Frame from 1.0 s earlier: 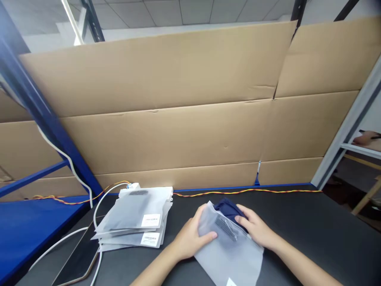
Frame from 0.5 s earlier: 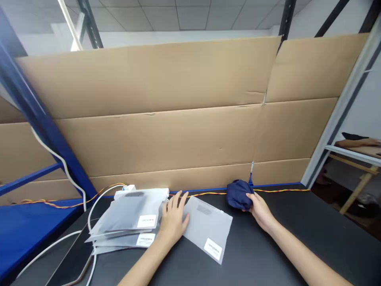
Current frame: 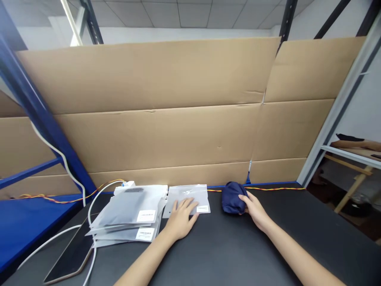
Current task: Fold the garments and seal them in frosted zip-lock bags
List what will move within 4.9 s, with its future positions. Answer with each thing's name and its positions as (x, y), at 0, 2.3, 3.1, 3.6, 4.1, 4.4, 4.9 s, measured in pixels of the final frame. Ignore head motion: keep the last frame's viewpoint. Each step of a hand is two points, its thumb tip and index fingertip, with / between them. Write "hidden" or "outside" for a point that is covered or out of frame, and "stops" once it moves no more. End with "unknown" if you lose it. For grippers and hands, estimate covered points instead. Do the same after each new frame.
navy blue garment: (234, 199) (213, 268) (215, 277) (214, 264) (218, 253) stops
left hand: (196, 213)/(200, 204) (164, 277)/(169, 278) (193, 284)/(199, 265) (196, 225)/(194, 228) (192, 216)/(191, 223) stops
right hand: (239, 197)/(236, 195) (278, 269)/(275, 270) outside/(269, 285) (248, 218)/(251, 223) (246, 205)/(248, 211) stops

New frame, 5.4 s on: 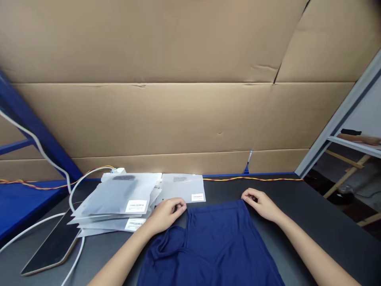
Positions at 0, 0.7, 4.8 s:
left hand: (186, 206)/(185, 212) (186, 205)/(187, 210) (188, 218)/(190, 202)

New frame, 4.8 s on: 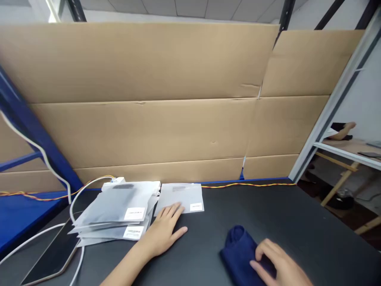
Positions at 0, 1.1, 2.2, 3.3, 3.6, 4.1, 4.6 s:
frosted zip-lock bag: (180, 198) (210, 261) (190, 273) (202, 276) (205, 274) (210, 277) (202, 267)
navy blue garment: hidden hidden (212, 233) (210, 239) (209, 234) (215, 239) (224, 213)
left hand: (185, 224)/(187, 209) (196, 254)/(203, 244) (204, 247)/(196, 246) (209, 263)/(197, 255) (206, 258)/(193, 250) (206, 261)/(194, 256) (195, 247)/(189, 249)

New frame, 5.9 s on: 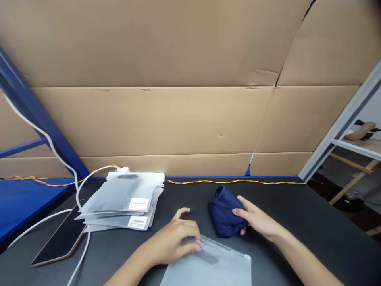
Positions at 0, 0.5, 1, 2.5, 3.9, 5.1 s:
frosted zip-lock bag: (208, 266) (200, 269) (201, 261) (210, 262) (210, 266) (204, 208)
navy blue garment: (227, 212) (227, 247) (214, 238) (210, 265) (206, 271) (202, 209)
left hand: (203, 250)/(201, 250) (206, 245)/(202, 244) (199, 231)/(194, 232) (196, 229)/(187, 235) (202, 240)/(204, 245) (172, 197)/(195, 207)
right hand: (232, 209)/(228, 202) (233, 254)/(227, 240) (223, 221)/(218, 220) (226, 231)/(230, 250) (217, 227)/(215, 221) (205, 180)/(203, 182)

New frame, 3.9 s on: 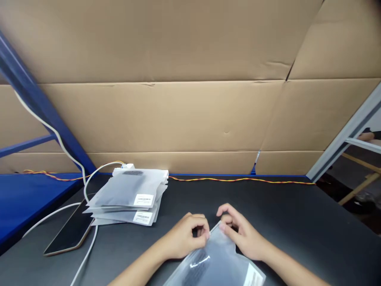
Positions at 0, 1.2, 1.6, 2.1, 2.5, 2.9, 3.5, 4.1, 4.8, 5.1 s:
frosted zip-lock bag: (214, 264) (208, 205) (122, 181) (123, 187) stops
navy blue garment: (210, 269) (206, 207) (121, 182) (121, 187) stops
left hand: (206, 237)/(207, 242) (176, 194)/(199, 204) (195, 211)/(196, 227) (196, 217)/(197, 225) (201, 222)/(206, 210) (210, 213)/(214, 200) stops
right hand: (221, 225)/(219, 219) (209, 177)/(207, 180) (148, 163)/(148, 162) (163, 170)/(166, 166) (216, 205)/(212, 196) (221, 209)/(216, 195) (222, 210)/(217, 197) unknown

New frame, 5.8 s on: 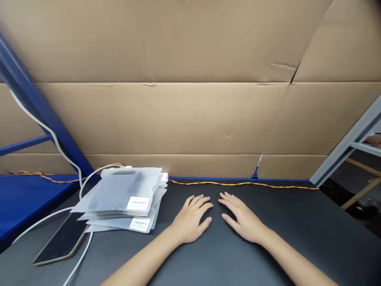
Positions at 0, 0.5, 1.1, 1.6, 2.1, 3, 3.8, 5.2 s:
frosted zip-lock bag: (121, 191) (121, 191) (119, 193) (148, 225) (209, 244) (227, 248) (222, 241) (232, 232)
navy blue garment: (119, 191) (119, 191) (119, 194) (148, 223) (208, 242) (226, 248) (221, 243) (237, 191)
left hand: (210, 219)/(215, 207) (209, 218)/(215, 206) (148, 167)/(149, 169) (175, 172)/(169, 186) outside (210, 201)/(207, 211) (205, 197)/(206, 205) (208, 200)/(208, 208)

